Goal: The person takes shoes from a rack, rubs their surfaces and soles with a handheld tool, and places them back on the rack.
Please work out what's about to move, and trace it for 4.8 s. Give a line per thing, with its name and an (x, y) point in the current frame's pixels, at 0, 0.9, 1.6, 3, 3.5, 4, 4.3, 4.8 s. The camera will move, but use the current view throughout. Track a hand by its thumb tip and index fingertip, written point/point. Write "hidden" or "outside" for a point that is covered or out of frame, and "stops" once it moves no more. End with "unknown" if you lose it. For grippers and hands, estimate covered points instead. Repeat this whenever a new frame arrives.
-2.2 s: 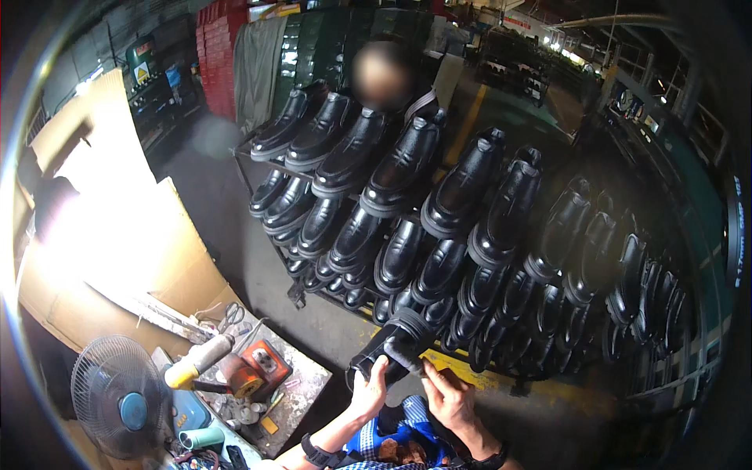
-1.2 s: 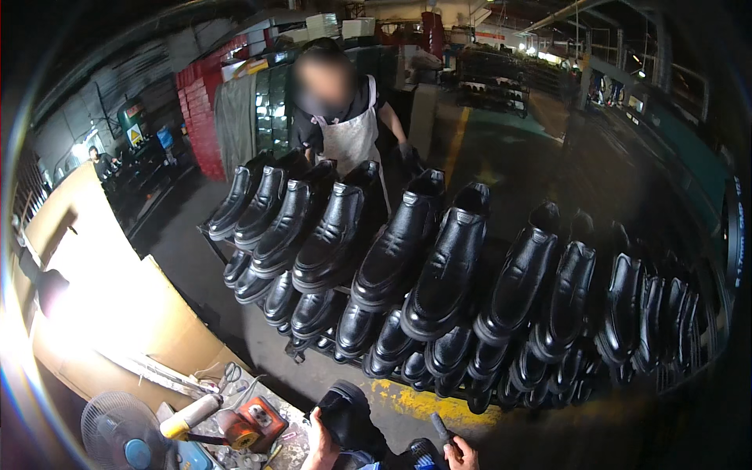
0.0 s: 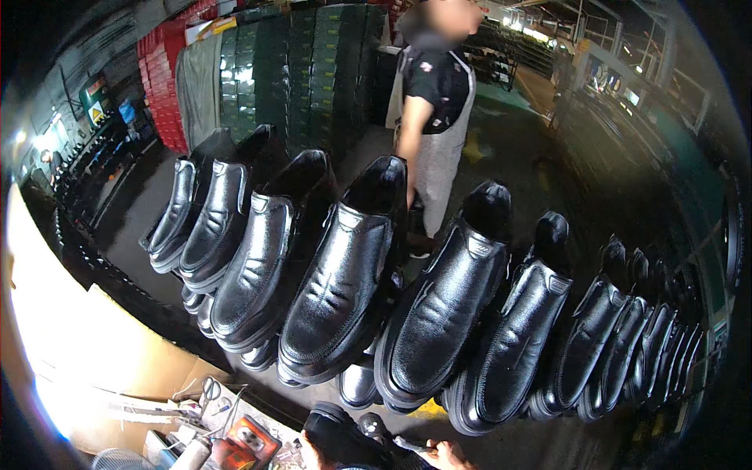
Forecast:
black leather shoe: (341, 439) (414, 466) outside outside (594, 421) (610, 391) stops
grey tool with wooden handle: (411, 445) outside outside outside (599, 454) (621, 413) hidden hidden
left hand: (315, 412)/(326, 400) (347, 456)/(364, 449) (366, 464)/outside (337, 462)/(341, 468) (349, 453)/(350, 457) outside outside outside
right hand: (418, 450)/(428, 444) outside/(473, 465) outside outside (588, 447)/(587, 446) (616, 401)/(605, 410) (624, 390)/(619, 383) (595, 452)/(588, 448)

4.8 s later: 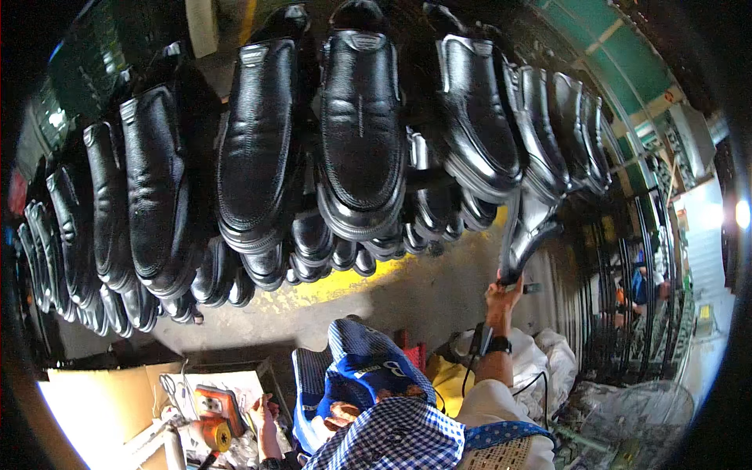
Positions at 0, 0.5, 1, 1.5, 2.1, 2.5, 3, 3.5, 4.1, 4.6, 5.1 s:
grey tool with wooden handle: hidden hidden (355, 345) (312, 352) (297, 351) (277, 332) (219, 342) (174, 363) (159, 373) (213, 341) (256, 355)
black leather shoe: (526, 229) (440, 299) (275, 357) (248, 372) (242, 373) (246, 370) (220, 377) (183, 390) (170, 397) (221, 398) (232, 396)
left hand: (262, 396)/(270, 397) (250, 371)/(257, 373) (270, 395)/(278, 390) (250, 396)/(256, 401) (219, 412)/(221, 417) (231, 421)/(241, 422) (273, 436)/(283, 441) (283, 440)/(290, 442) (281, 441)/(288, 442) (231, 427)/(219, 425) (233, 405)/(247, 415)
right hand: (525, 273)/(512, 270) (480, 341)/(468, 343) (335, 371)/(346, 374) (295, 378)/(321, 386) (287, 370)/(308, 375) (275, 363)/(285, 354) (227, 368)/(232, 348) (185, 380)/(183, 363) (170, 389)/(167, 370) (229, 370)/(231, 360) (253, 366)/(253, 363)

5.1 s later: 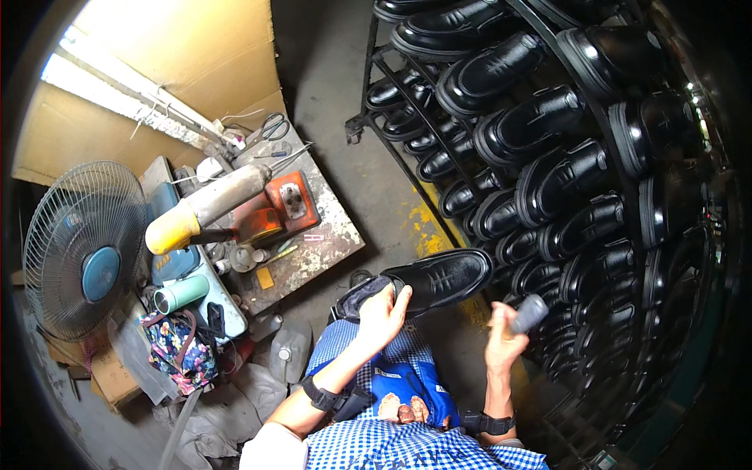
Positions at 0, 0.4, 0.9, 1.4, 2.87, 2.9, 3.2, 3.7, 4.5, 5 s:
grey tool with wooden handle: (525, 317) (496, 295) (503, 290) (464, 286) (511, 339) (507, 340) (490, 346) (498, 358) (532, 418) (544, 442)
black leather shoe: (421, 283) (439, 283) (429, 287) (410, 290) (438, 316) (438, 314) (449, 292) (442, 320) (523, 411) (568, 413)
left hand: (411, 290)/(394, 305) (443, 299)/(427, 308) (420, 296)/(409, 311) (410, 305)/(397, 317) (442, 324)/(448, 308) (440, 310)/(444, 294) (401, 279)/(408, 269) (408, 259)/(409, 254) (401, 274)/(401, 271) (430, 279)/(425, 275)
right hand: (500, 311)/(496, 306) (465, 306)/(459, 310) (470, 299)/(464, 303) (430, 308)/(433, 311) (487, 357)/(485, 349) (484, 356)/(476, 356) (477, 352)/(468, 365) (473, 373)/(472, 373) (487, 438)/(482, 431) (550, 427)/(544, 428)

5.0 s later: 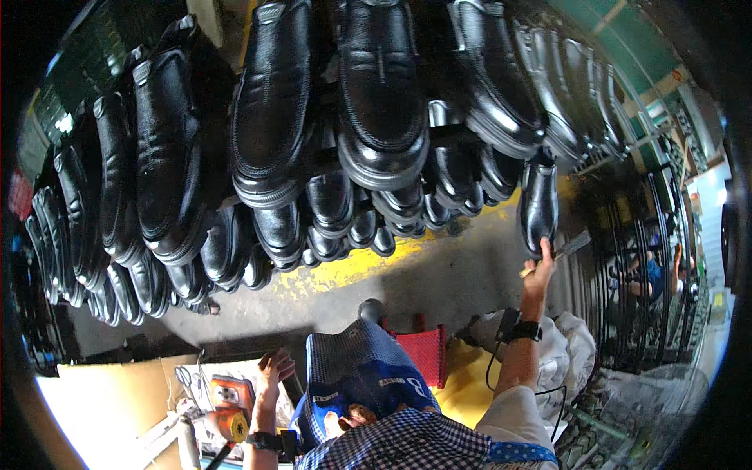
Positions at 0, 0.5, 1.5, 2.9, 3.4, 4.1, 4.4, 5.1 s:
grey tool with wooden handle: (562, 251) (530, 199) (325, 317) (345, 282) (350, 286) (355, 292) (358, 294) (343, 289)
left hand: (274, 353)/(278, 349) (298, 348)/(306, 340) outside (333, 402)/(337, 396) (354, 399)/(358, 397) (335, 396)/(337, 393) (331, 397)/(332, 393) (344, 406)/(338, 396)
right hand: (543, 240)/(543, 244) (550, 181)/(530, 192) (334, 334)/(340, 337) (354, 293)/(360, 294) (381, 303)/(386, 302) (401, 305)/(403, 304) (368, 302)/(372, 301) (345, 305)/(345, 304)

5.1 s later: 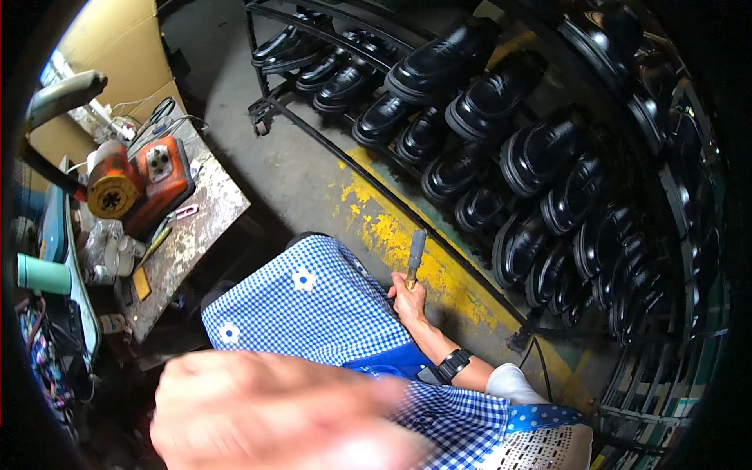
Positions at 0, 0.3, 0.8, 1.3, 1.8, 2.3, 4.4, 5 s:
grey tool with wooden handle: (415, 257) (412, 257) (408, 255) (407, 251) (407, 252) (392, 235) (380, 259) (616, 310)
left hand: (369, 451)/(383, 388) outside unknown
right hand: (395, 274)/(392, 274) (394, 274)/(391, 274) (393, 274)/(388, 274) (390, 271)/(384, 272) (389, 271)/(384, 271) (377, 270)/(374, 272) (369, 278)/(367, 288) (600, 275)/(605, 267)

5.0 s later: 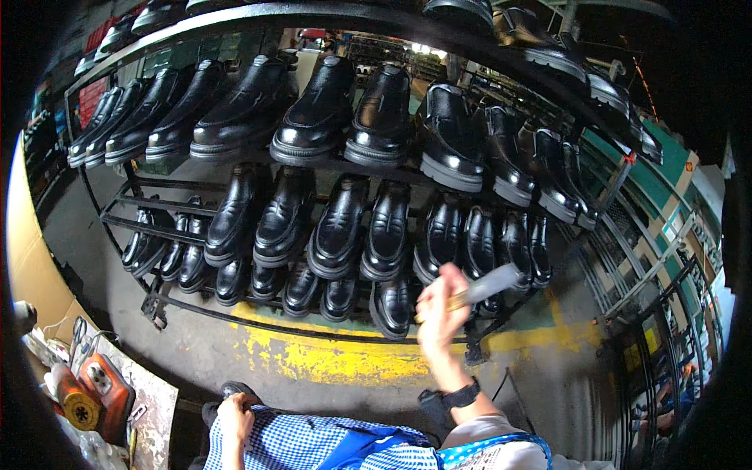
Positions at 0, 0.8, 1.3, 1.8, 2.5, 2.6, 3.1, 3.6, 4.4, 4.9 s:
grey tool with wooden handle: (484, 288) (557, 193) (556, 316) (343, 312) (101, 278) (89, 282) (66, 273) (161, 300) (321, 359) (501, 277)
black leather shoe: (508, 157) (508, 157) (520, 225) (205, 282) (86, 325) (79, 328) (65, 319) (115, 337) (242, 415) (391, 227)
left hand: (248, 407)/(252, 402) (256, 411)/(253, 400) (260, 409)/(258, 400) (261, 405)/(256, 394) (258, 403)/(257, 402) (255, 401)/(256, 402) (251, 403)/(250, 400) (248, 410)/(247, 403) (175, 415)/(183, 399) (239, 385)/(239, 370)
right hand: (443, 280)/(445, 269) (544, 172)/(526, 177) (522, 290)/(518, 275) (315, 347)/(317, 339) (101, 321)/(106, 317) (92, 321)/(97, 324) (69, 310)/(73, 316) (158, 319)/(162, 330) (335, 401)/(304, 360) (464, 339)/(448, 307)

